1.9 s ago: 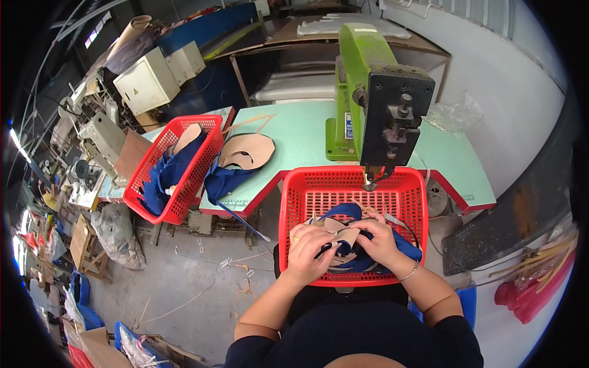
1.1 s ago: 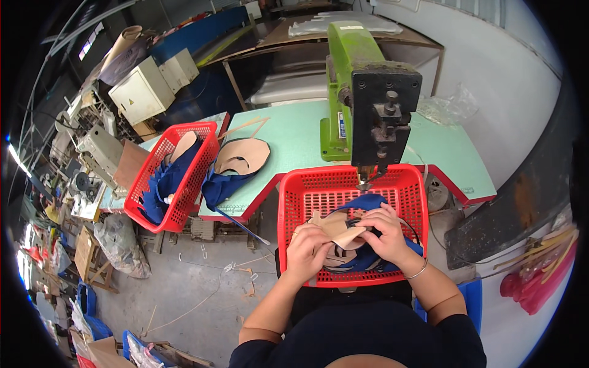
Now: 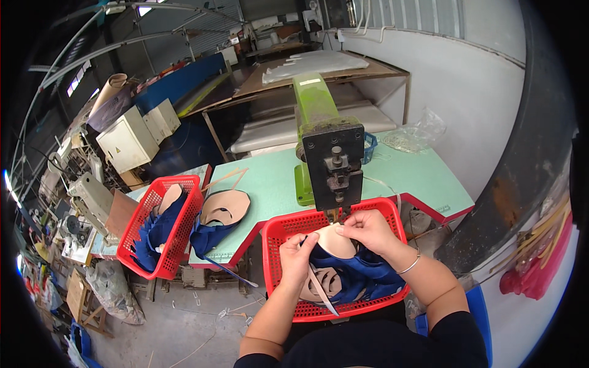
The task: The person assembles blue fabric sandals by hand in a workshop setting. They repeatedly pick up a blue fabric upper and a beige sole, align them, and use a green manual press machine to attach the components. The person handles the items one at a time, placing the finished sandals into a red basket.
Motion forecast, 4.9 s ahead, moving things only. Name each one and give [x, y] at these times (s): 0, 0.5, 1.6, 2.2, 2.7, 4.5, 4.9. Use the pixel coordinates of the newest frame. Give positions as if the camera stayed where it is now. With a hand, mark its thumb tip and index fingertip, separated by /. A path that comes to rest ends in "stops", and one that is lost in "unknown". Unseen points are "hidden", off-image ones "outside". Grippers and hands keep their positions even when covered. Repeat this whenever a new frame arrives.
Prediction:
blue sandal upper with beige lining: [342, 248] [331, 239] [305, 285] [310, 302] [189, 164] [215, 223] [215, 223]
blue sandal upper with beige lining: hidden hidden hidden hidden [317, 284] [325, 283] [340, 275]
left hand: [314, 234]/[315, 240] [330, 257]/[326, 251] [276, 252]/[280, 249] [307, 301]/[300, 280] [203, 176]/[203, 170] [326, 290]/[322, 275] [333, 274]/[332, 268]
right hand: [339, 229]/[342, 232] [352, 246]/[359, 242] [329, 267]/[329, 270] [338, 297]/[320, 281] [338, 279]/[326, 283] [338, 293]/[338, 285] [350, 258]/[351, 256]

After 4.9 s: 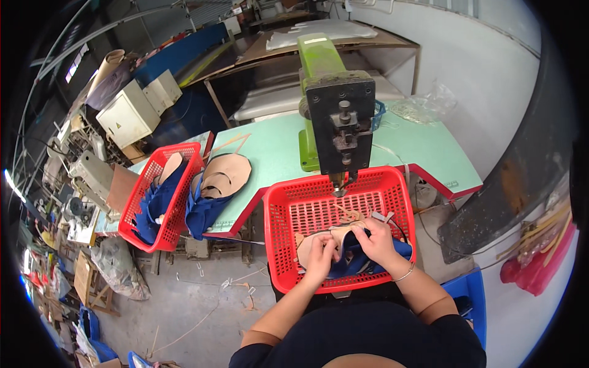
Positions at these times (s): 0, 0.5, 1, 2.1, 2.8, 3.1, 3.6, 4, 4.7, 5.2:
blue sandal upper with beige lining: [344, 247] [353, 248] [359, 235] [357, 212] [328, 215] [318, 212] [307, 205] [305, 208] [327, 224] [327, 229]
left hand: [337, 245]/[336, 238] [344, 238]/[348, 229] [350, 225]/[351, 214] [342, 197]/[340, 209] [308, 201]/[306, 209] [305, 185]/[303, 193] [313, 168]/[312, 176] [305, 175]/[304, 183] [302, 203]/[304, 209] [302, 211]/[307, 213]
right hand: [355, 228]/[356, 226] [367, 224]/[362, 223] [376, 203]/[367, 202] [372, 178]/[373, 180] [346, 185]/[348, 182] [350, 187]/[347, 185] [350, 193]/[345, 193] [345, 194]/[340, 197] [350, 202]/[349, 203] [343, 202]/[340, 202]

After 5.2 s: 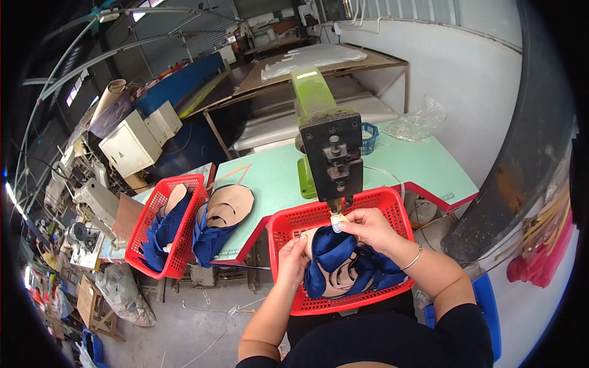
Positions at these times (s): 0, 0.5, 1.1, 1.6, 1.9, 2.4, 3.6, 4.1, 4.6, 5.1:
blue sandal upper with beige lining: [328, 251] [354, 242] [361, 232] [358, 231] [358, 230] [361, 231] [347, 234] [342, 241] [344, 259] [345, 261]
left hand: [303, 236]/[308, 238] [338, 224]/[338, 226] [341, 222]/[342, 225] [339, 222]/[342, 227] [340, 223]/[343, 227] [341, 221]/[344, 226] [333, 219]/[333, 224] [329, 220]/[328, 225] [343, 236]/[343, 236] [344, 240]/[344, 240]
right hand: [340, 226]/[339, 226] [348, 223]/[350, 223] [363, 221]/[363, 217] [362, 218]/[360, 210] [362, 218]/[360, 209] [364, 216]/[363, 211] [355, 220]/[355, 215] [350, 225]/[350, 220] [353, 233]/[352, 226] [359, 237]/[360, 231]

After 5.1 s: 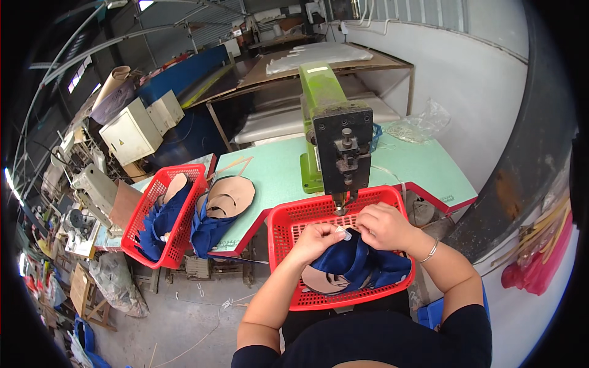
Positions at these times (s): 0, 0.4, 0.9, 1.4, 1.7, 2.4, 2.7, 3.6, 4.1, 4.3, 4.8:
blue sandal upper with beige lining: [345, 257] [345, 261] [347, 263] [346, 263] [346, 265] [355, 250] [348, 247] [346, 265] stops
left hand: [345, 235]/[346, 236] [347, 240]/[346, 242] [347, 244]/[346, 247] [343, 244]/[343, 247] [347, 245]/[346, 249] [341, 227]/[344, 228] [332, 222]/[341, 221] [344, 239]/[346, 243] [348, 245]/[349, 247] stops
right hand: [361, 232]/[362, 227] [356, 239]/[361, 236] [366, 233]/[364, 228] [365, 237]/[365, 230] [364, 237]/[366, 234] [356, 207]/[358, 205] [350, 203]/[347, 200] [360, 243]/[349, 235] [359, 237]/[355, 225] [359, 244]/[352, 238] [360, 247]/[353, 241]

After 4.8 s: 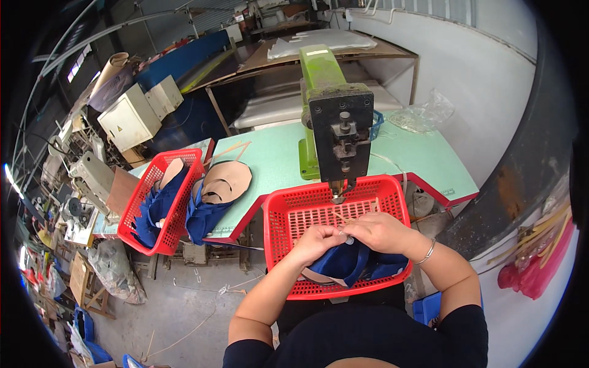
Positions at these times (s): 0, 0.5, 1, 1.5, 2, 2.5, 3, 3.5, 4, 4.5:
blue sandal upper with beige lining: [344, 260] [342, 257] [351, 255] [355, 260] [342, 244] [335, 252] [341, 244] [353, 232] [351, 233] [339, 251]
left hand: [344, 238]/[344, 241] [340, 234]/[341, 238] [348, 259]/[350, 226] [349, 267]/[348, 236] [327, 214]/[331, 212] [330, 225]/[331, 222] [333, 217]/[327, 215] [339, 216]/[336, 219] [338, 217]/[338, 218] [335, 261]/[332, 225]
right hand: [357, 237]/[350, 231] [358, 231]/[359, 220] [357, 228]/[357, 225] [355, 230]/[355, 230] [351, 206]/[352, 203] [351, 230]/[352, 221] [346, 224]/[350, 215] [350, 205]/[353, 199] [344, 206]/[348, 201] [346, 230]/[349, 221]

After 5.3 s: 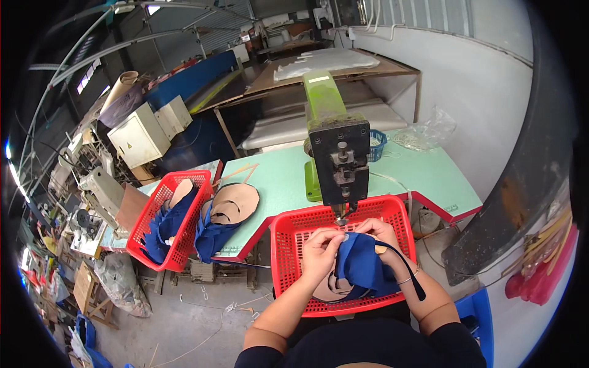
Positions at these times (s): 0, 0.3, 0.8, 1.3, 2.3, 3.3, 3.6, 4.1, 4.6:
blue sandal upper with beige lining: [361, 261] [358, 262] [360, 276] [350, 285] [352, 273] [362, 254] [362, 248] [358, 245] [352, 274]
left hand: [342, 238]/[343, 235] [341, 242]/[342, 231] [333, 260]/[334, 255] [339, 273]/[337, 259] [341, 262]/[342, 252] [343, 234]/[339, 227] [341, 229]/[336, 224] [335, 229]/[330, 223] [337, 266]/[329, 247]
right hand: [356, 237]/[358, 235] [355, 237]/[358, 235] [367, 242]/[365, 234] [360, 264]/[350, 255] [346, 275]/[348, 266] [356, 223]/[355, 221] [352, 217]/[352, 215] [350, 214]/[346, 208] [357, 270]/[358, 266]

